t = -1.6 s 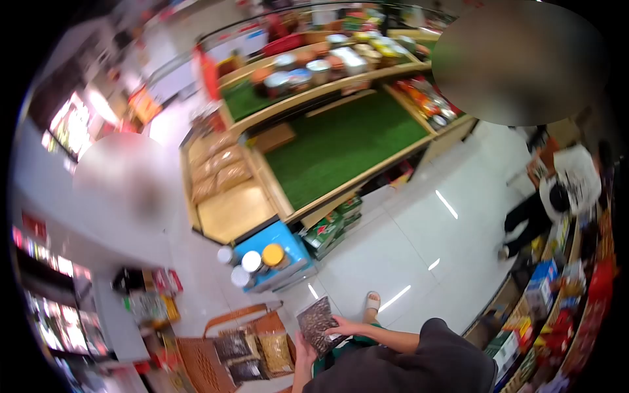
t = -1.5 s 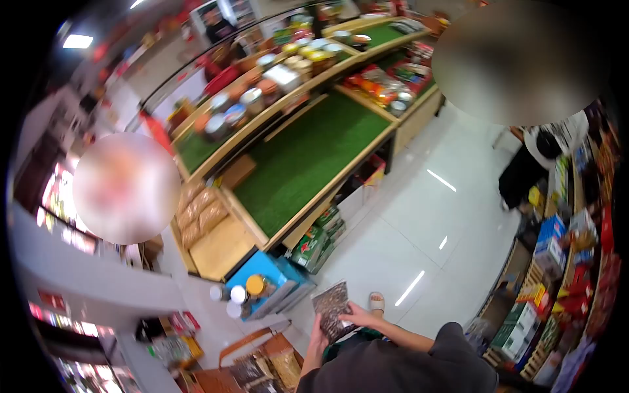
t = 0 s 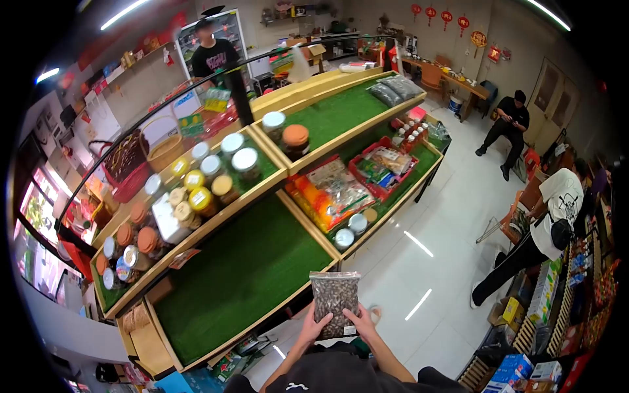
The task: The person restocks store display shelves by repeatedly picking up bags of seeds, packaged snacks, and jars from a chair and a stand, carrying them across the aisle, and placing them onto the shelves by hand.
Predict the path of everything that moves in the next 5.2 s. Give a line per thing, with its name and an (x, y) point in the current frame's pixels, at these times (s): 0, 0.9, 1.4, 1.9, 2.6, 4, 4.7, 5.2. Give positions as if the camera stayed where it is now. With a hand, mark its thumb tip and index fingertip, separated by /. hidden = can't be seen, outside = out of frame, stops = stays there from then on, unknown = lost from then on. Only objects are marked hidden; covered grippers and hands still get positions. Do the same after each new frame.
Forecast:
clear bag of brown seeds: (336, 304) (435, 193) (418, 112) (391, 83) (395, 80) (394, 84) (421, 90) hidden
left hand: (334, 315)/(321, 296) (427, 206)/(419, 207) (418, 125)/(405, 122) (386, 91)/(373, 89) (396, 85)/(382, 78) (394, 83)/(384, 75) (438, 273)/(435, 282) (461, 291)/(461, 286)
right hand: (346, 311)/(348, 300) (438, 202)/(438, 201) (423, 122)/(421, 118) (395, 90)/(394, 83) (401, 84)/(398, 78) (396, 84)/(393, 76) (409, 156)/(403, 155) (380, 252)/(380, 250)

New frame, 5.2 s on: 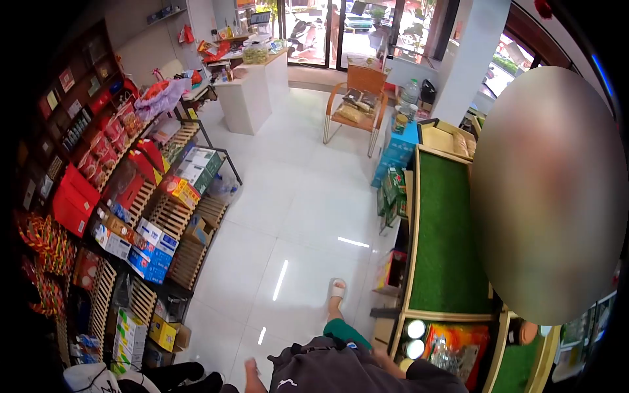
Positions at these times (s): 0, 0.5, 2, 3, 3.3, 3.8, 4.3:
left hand: (255, 348)/(256, 353) (296, 241)/(294, 242) (351, 100)/(351, 103) (368, 96)/(363, 100) (366, 93)/(365, 98) (365, 95)/(364, 101) (376, 107)/(375, 114)
right hand: (371, 345)/(371, 348) (390, 253)/(388, 256) (373, 96)/(371, 99) (372, 101)/(373, 105) (372, 95)/(371, 99) (370, 93)/(374, 101) (369, 106)/(374, 118)

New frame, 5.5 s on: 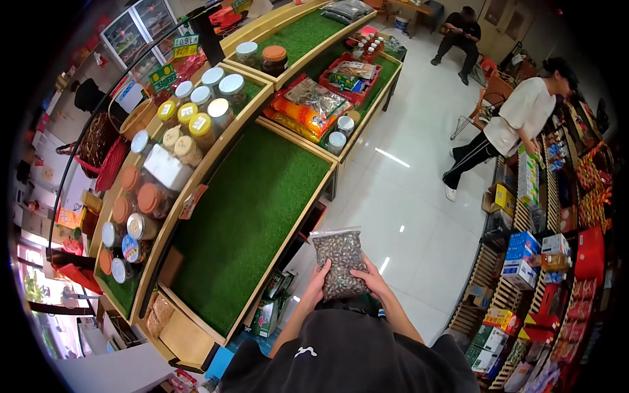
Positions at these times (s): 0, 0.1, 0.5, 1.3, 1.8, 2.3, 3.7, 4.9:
clear bag of brown seeds: (340, 262) (358, 219) (446, 82) outside outside outside hidden hidden
left hand: (328, 260)/(331, 257) (333, 243)/(335, 241) (380, 160)/(376, 161) (403, 63)/(398, 66) (385, 20)/(373, 18) (356, 1)/(340, 1) (460, 175)/(462, 181) (431, 286)/(427, 288)
right hand: (351, 272)/(356, 251) (356, 255)/(360, 235) (398, 172)/(396, 163) (414, 70)/(412, 69) (391, 19)/(386, 18) (359, 2)/(356, 0) (398, 109)/(394, 116) (322, 255)/(327, 247)

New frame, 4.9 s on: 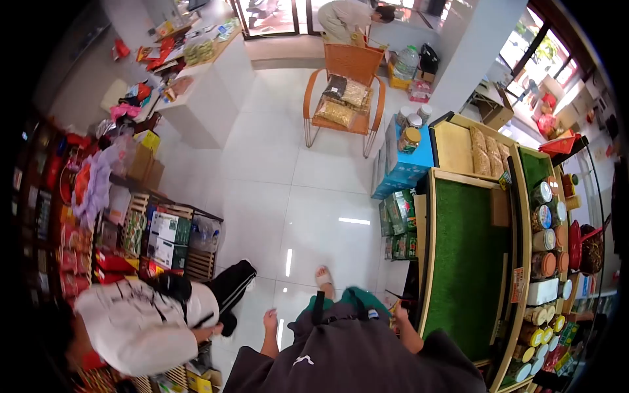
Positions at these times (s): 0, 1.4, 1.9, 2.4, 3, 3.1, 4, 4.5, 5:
bag of black seeds with white label: (336, 87) (336, 87) (334, 86) (328, 86) (341, 180) (337, 197) (380, 343) outside outside
left hand: (273, 311)/(275, 308) (330, 88)/(323, 91) (337, 84)/(330, 86) (330, 81)/(330, 84) (340, 173)/(348, 179) (336, 189)/(345, 196) (383, 346)/(388, 343) outside outside
right hand: (395, 301)/(392, 309) (348, 129)/(346, 134) (338, 88)/(335, 96) (338, 87)/(335, 96) (340, 183)/(339, 191) (332, 202)/(331, 209) (373, 346)/(371, 346) outside outside

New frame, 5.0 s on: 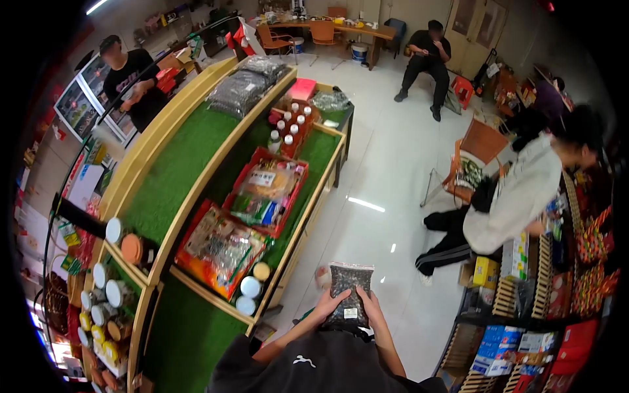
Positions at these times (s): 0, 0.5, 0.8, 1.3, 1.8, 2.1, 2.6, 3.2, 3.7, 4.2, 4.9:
bag of black seeds with white label: (350, 295) (307, 178) (264, 115) (228, 80) (225, 83) (229, 77) (229, 83) stops
left hand: (349, 291)/(346, 286) (303, 174)/(296, 177) (263, 114)/(256, 121) (233, 77)/(212, 83) (227, 76)/(208, 86) (244, 127)/(234, 130) (339, 299)/(340, 303) (391, 325)/(395, 319) (372, 385)/(374, 379) outside outside
right hand: (359, 289)/(357, 288) (314, 170)/(316, 166) (272, 105)/(270, 102) (233, 75)/(237, 69) (228, 74)/(231, 71) (227, 77)/(226, 65) (196, 189)/(187, 185) (284, 296)/(282, 292) outside outside outside

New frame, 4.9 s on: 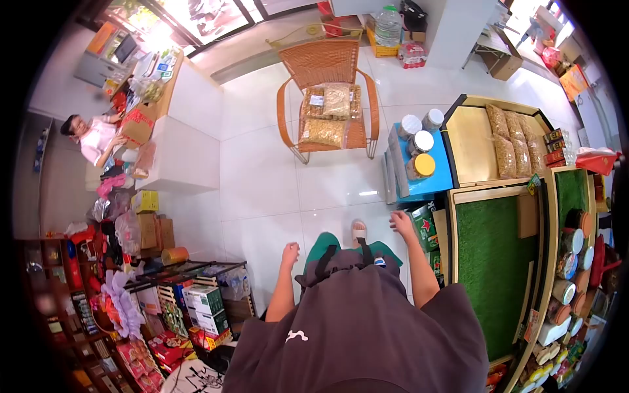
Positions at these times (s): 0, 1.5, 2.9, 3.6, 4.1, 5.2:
clear bag of pale pumpkin seeds: (336, 100) (340, 118) (364, 351) outside outside outside
left hand: (298, 245)/(298, 245) (334, 121)/(337, 124) (366, 356)/(368, 353) outside outside outside
right hand: (392, 214)/(391, 214) (343, 123)/(343, 129) (358, 353)/(357, 350) outside outside outside

